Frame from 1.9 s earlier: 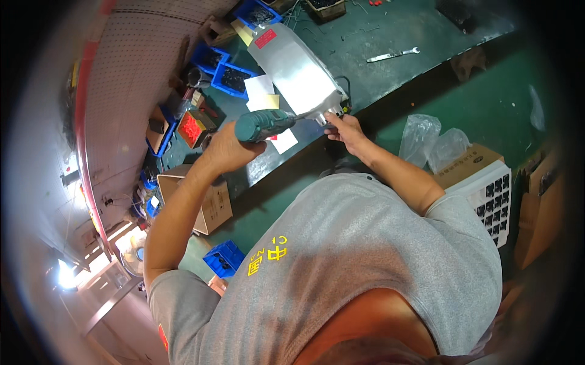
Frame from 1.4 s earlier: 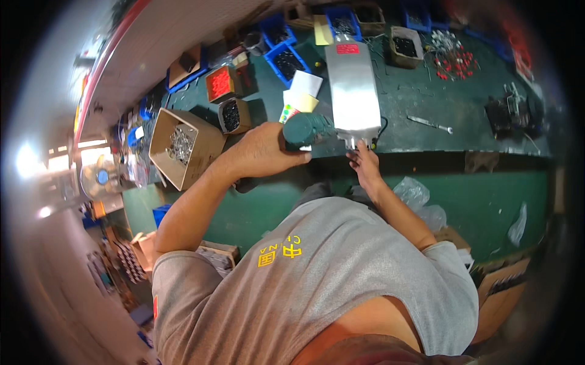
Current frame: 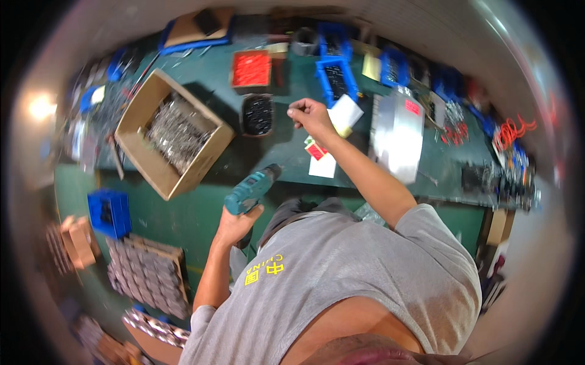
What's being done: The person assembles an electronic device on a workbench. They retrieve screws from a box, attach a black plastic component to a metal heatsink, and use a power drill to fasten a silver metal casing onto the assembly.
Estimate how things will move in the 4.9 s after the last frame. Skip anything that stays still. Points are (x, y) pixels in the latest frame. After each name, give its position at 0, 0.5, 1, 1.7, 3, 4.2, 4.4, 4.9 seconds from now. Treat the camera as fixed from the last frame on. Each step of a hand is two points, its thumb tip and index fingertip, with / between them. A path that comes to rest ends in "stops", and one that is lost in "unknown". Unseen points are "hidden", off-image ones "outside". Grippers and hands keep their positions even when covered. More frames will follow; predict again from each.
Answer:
teal cordless drill: (250, 191) (328, 175) (383, 194) (422, 184) (430, 180) (307, 171) (258, 182) (229, 194)
small black screw: (291, 110) (404, 173) (426, 191) (410, 194) hidden hidden hidden hidden
left hand: (261, 208)/(262, 191) (333, 198)/(336, 185) (384, 215)/(384, 203) (414, 206)/(412, 197) (423, 186)/(424, 177) (320, 179)/(318, 172) (275, 186)/(274, 188) (246, 196)/(243, 194)
right hand: (289, 114)/(291, 112) (409, 175)/(406, 171) (429, 194)/(427, 189) (413, 198)/(411, 192) (384, 182)/(376, 180) (342, 148)/(341, 141) (277, 130)/(274, 128) (263, 129)/(261, 127)

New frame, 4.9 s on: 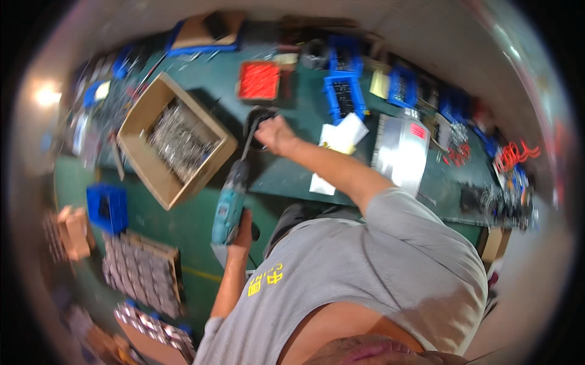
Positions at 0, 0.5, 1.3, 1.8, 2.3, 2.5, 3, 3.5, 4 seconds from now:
teal cordless drill: (229, 208) (229, 193) (369, 177) (394, 176) (413, 150) (419, 138) (394, 167) (361, 176) (336, 163)
small black screw: hidden hidden (425, 151) (435, 155) (431, 160) (428, 149) (434, 150) (424, 150) (408, 138)
left hand: (246, 211)/(244, 209) (246, 199)/(242, 188) (375, 199)/(375, 185) (399, 197)/(395, 186) (416, 173)/(409, 164) (421, 161)/(415, 152) (402, 186)/(400, 175) (372, 195)/(372, 183) (349, 183)/(349, 171)
right hand: (268, 141)/(265, 139) (267, 126)/(262, 123) (428, 153)/(424, 151) (439, 159)/(435, 153) (434, 161)/(429, 157) (432, 151)/(427, 146) (438, 151)/(435, 145) (428, 153)/(425, 148) (412, 140)/(407, 136)

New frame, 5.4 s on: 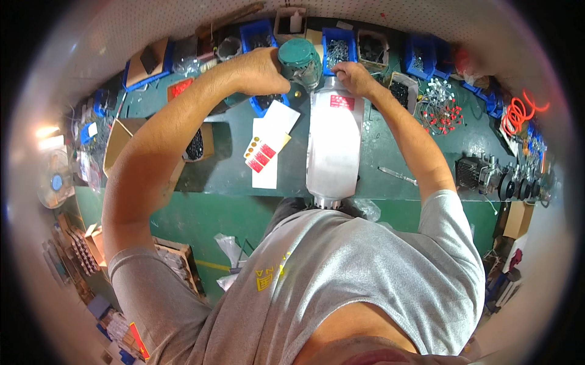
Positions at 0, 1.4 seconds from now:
left hand: (284, 87)/(286, 75) (310, 74)/(299, 55)
right hand: (341, 73)/(332, 72) (389, 154)/(384, 147)

